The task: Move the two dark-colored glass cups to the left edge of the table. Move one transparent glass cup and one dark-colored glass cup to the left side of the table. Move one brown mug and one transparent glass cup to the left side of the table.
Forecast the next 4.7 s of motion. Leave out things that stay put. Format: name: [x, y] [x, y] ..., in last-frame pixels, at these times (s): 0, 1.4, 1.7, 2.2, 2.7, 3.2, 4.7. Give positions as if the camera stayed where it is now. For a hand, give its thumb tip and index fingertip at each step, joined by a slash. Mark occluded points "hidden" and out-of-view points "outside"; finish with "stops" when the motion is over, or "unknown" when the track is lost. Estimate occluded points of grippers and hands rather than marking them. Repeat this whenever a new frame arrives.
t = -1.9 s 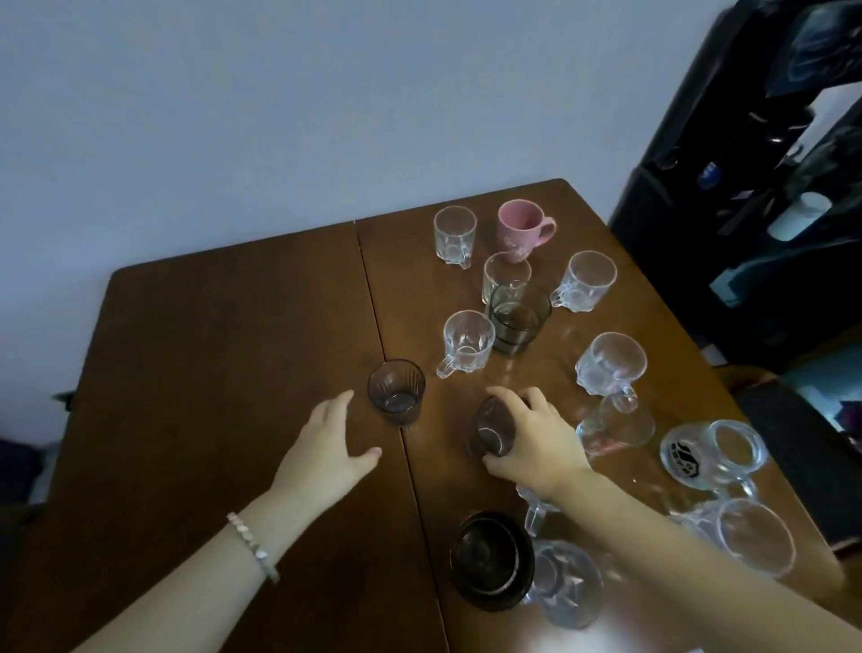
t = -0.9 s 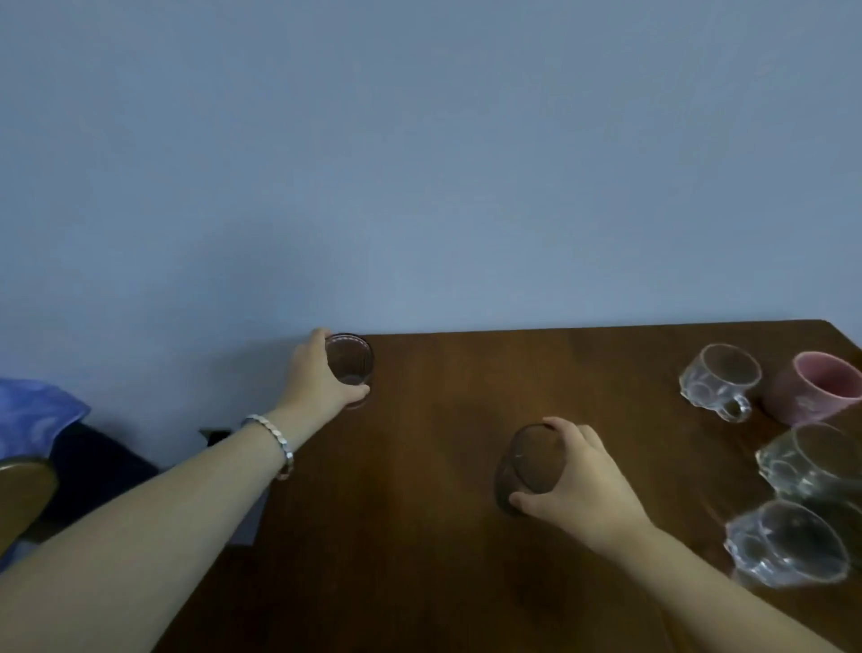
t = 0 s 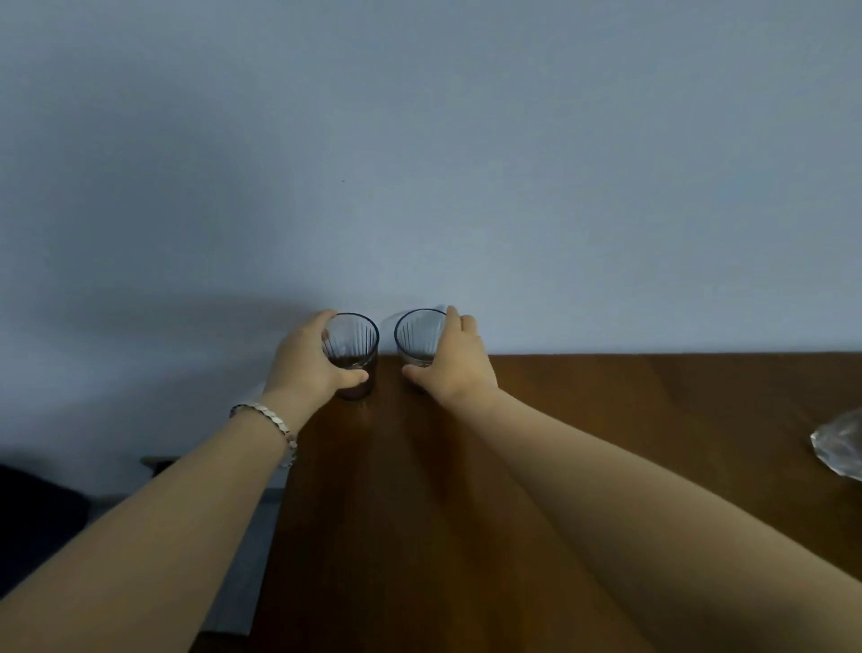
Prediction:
clear glass mug: outside outside outside outside [581, 475] [512, 354] [499, 358]
wide dark green glass tumbler: hidden outside outside outside [770, 534] [616, 377] [576, 353]
left hand: [368, 376]/[333, 312] outside outside outside [634, 511]/[566, 408] [538, 368]/[498, 332] outside
right hand: [405, 365]/[451, 305] outside outside outside [786, 591]/[791, 445] [609, 405]/[639, 321] outside

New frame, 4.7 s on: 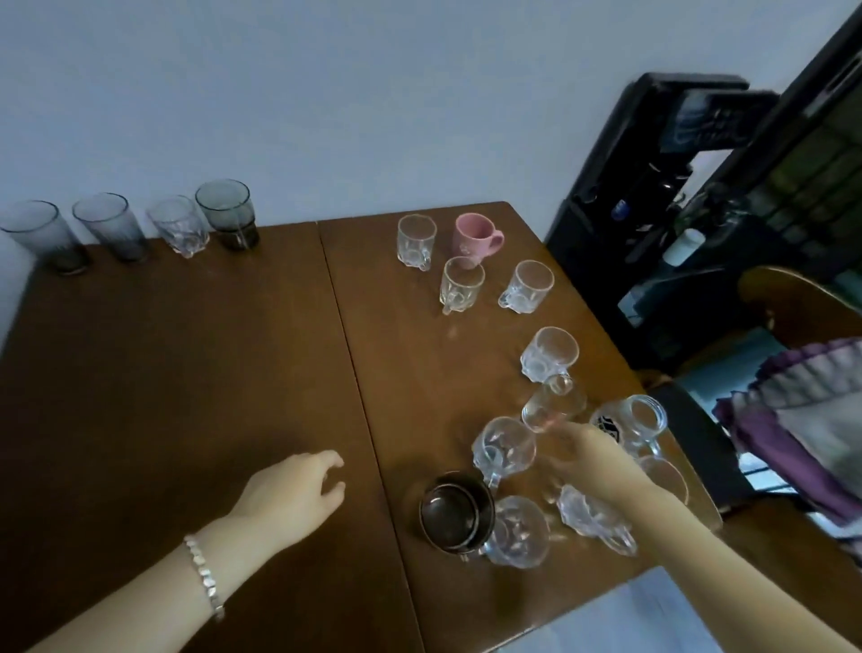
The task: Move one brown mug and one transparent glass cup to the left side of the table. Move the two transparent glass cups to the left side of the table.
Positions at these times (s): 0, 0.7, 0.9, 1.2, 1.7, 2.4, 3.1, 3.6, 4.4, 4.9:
brown mug with orange band: [457, 513] [448, 511] [444, 508] [321, 476] [18, 352] [62, 282] [52, 279] [30, 281] stops
clear glass mug: [504, 448] [537, 429] [551, 426] [473, 413] [198, 370] [106, 272] stops
clear glass mug: [516, 530] [516, 530] [516, 530] [516, 530] [516, 530] [516, 530] [516, 530] [516, 530] [516, 530] [487, 534]
clear glass with red print: [554, 405] [554, 405] [554, 405] [554, 405] [554, 405] [554, 405] [554, 405] [554, 405] [552, 422] [578, 433]
left hand: [348, 474]/[352, 441] [486, 556]/[456, 445] [482, 549]/[446, 452] [354, 501]/[291, 434] [18, 353]/outside [41, 280]/outside [48, 287]/outside [238, 407]/[244, 397] [495, 513]/[478, 461] [505, 560]/[502, 487]
right hand: [538, 461]/[540, 434] [525, 454]/[543, 387] [542, 453]/[557, 379] [451, 447]/[464, 368] [164, 396]/[189, 324] [81, 285]/[108, 237] [89, 327]/[137, 311] [320, 419]/[333, 401] [547, 437]/[566, 400] [572, 454]/[594, 399]

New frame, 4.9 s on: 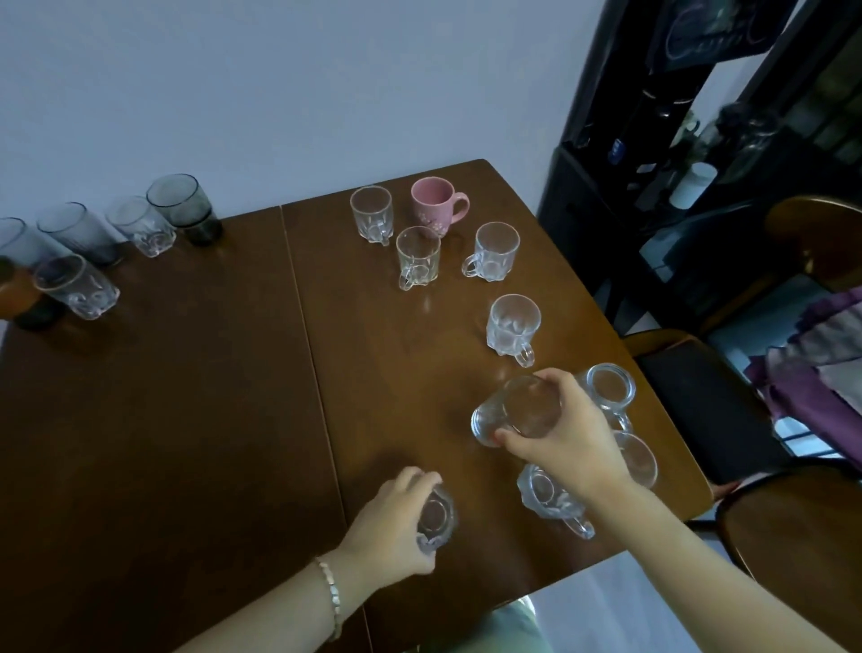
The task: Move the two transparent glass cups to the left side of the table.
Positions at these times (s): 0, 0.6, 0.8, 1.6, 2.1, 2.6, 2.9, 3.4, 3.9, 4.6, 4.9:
clear glass mug: [432, 517] [128, 362] [110, 294] [150, 261] [145, 271] stops
clear glass with red print: [515, 412] [259, 336] [212, 310] [190, 251] stops
clear glass mug: [550, 491] [550, 491] [550, 491] [550, 491] [550, 491] [550, 491] [550, 491] [556, 485] [400, 481] outside outside
glass jar mug with black label: [606, 392] [606, 392] [606, 392] [606, 392] [606, 392] [606, 392] [593, 397] [617, 371] [519, 409] [203, 414] [142, 391]
left hand: [438, 546]/[442, 470] [133, 363]/[100, 320] [119, 299]/[89, 262] [159, 264]/[129, 232] [164, 302]/[167, 289] [373, 427]/[377, 415] [468, 436]/[466, 423] [594, 517]/[555, 434] [426, 507]/[392, 440] outside outside
right hand: [492, 437]/[526, 375] [242, 364]/[267, 304] [192, 332]/[221, 279] [160, 255]/[192, 219] [231, 353]/[256, 336] [478, 433]/[480, 407] [592, 410]/[611, 351] [615, 393]/[644, 343] [504, 439]/[522, 369] [110, 445]/[143, 380] [28, 406]/[81, 351]

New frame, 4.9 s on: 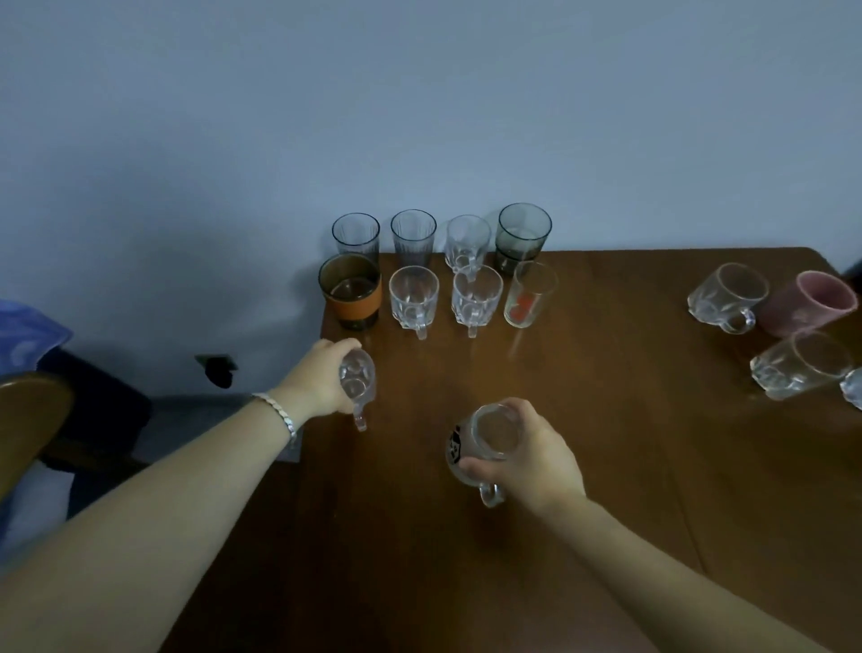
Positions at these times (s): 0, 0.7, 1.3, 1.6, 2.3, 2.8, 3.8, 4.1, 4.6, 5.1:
clear glass mug: [356, 378] [356, 358] [339, 358] stops
glass jar mug with black label: [483, 443] [404, 355] stops
clear glass mug: outside outside outside outside outside outside [500, 391] [487, 358] [483, 355] [477, 360]
clear glass mug: outside outside outside outside outside outside [617, 463] [586, 424] [529, 352] [539, 357]
left hand: [359, 412]/[358, 342] [345, 384]/[358, 316] [550, 494]/[551, 475] [794, 592]/[773, 567] outside outside [522, 422]/[485, 346] [498, 383]/[476, 319] [493, 373]/[473, 316] [616, 397]/[596, 382]
right hand: [460, 463]/[492, 404] [377, 366]/[424, 320] [644, 548]/[631, 503] outside outside outside [613, 491]/[619, 415] [574, 438]/[592, 377] [513, 365]/[550, 310] [729, 506]/[716, 490]

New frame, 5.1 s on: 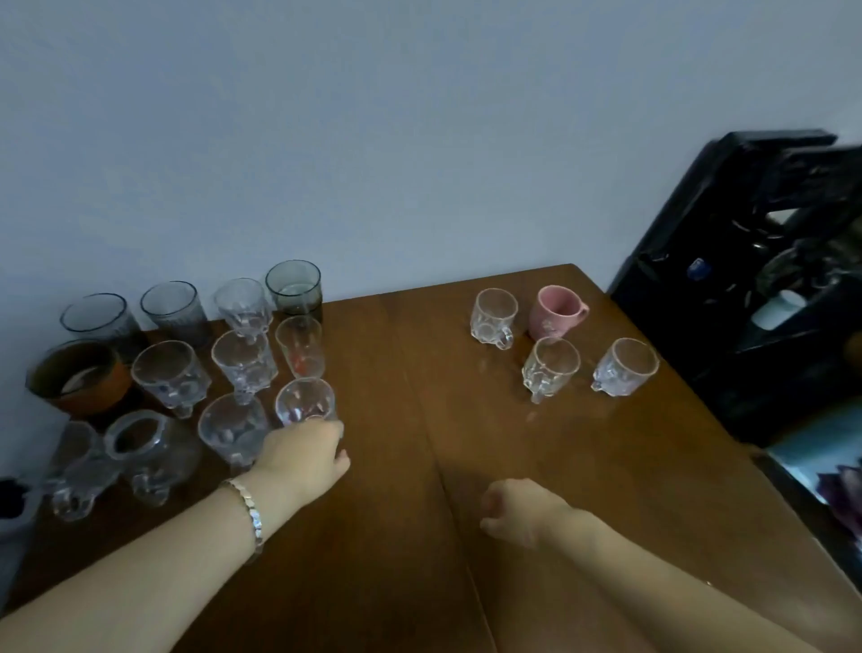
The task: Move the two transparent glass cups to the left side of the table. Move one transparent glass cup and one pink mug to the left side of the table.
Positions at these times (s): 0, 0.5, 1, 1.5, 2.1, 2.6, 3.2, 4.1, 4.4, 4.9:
clear glass mug: [550, 366] [550, 366] [550, 366] [559, 379] [296, 618] [35, 594] [46, 589] hidden hidden hidden
clear glass mug: [625, 366] [626, 367] [621, 380] [648, 404] [471, 529] [267, 609] [144, 554] stops
left hand: [350, 441]/[343, 428] [562, 430]/[547, 424] [572, 393]/[546, 342] [586, 398]/[548, 357] outside/[268, 563] [65, 627]/[1, 561] [65, 622]/[8, 557] [456, 427]/[449, 413] [522, 384]/[514, 377] [519, 326]/[478, 296]
right hand: [481, 521]/[481, 505] [635, 369]/[658, 356] [631, 387]/[631, 346] [660, 417]/[650, 365] [484, 589]/[450, 483] outside/[258, 541] [86, 620]/[148, 484] [580, 450]/[580, 439] [594, 348]/[585, 325] [577, 338]/[560, 290]

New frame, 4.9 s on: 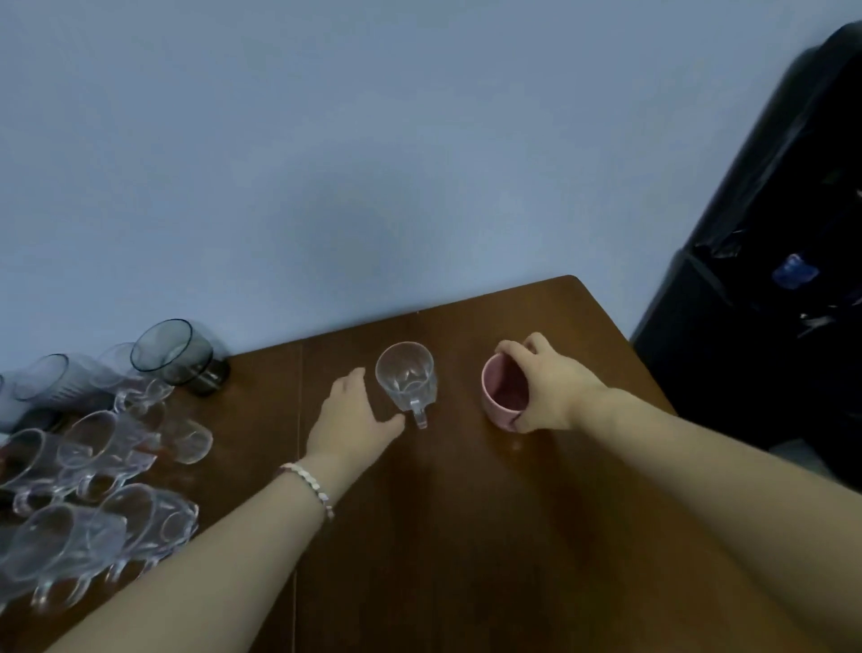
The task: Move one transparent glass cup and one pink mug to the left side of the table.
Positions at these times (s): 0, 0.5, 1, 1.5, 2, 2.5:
clear glass mug: [407, 377] [413, 417] outside outside outside outside
pink ceramic mug: [506, 390] [562, 467] outside outside [115, 639] [127, 641]
left hand: [406, 413]/[361, 363] [436, 444]/[399, 387] outside outside outside/[6, 614] outside
right hand: [504, 425]/[494, 344] [559, 518]/[555, 404] outside/[305, 600] outside outside/[126, 589] outside/[159, 632]

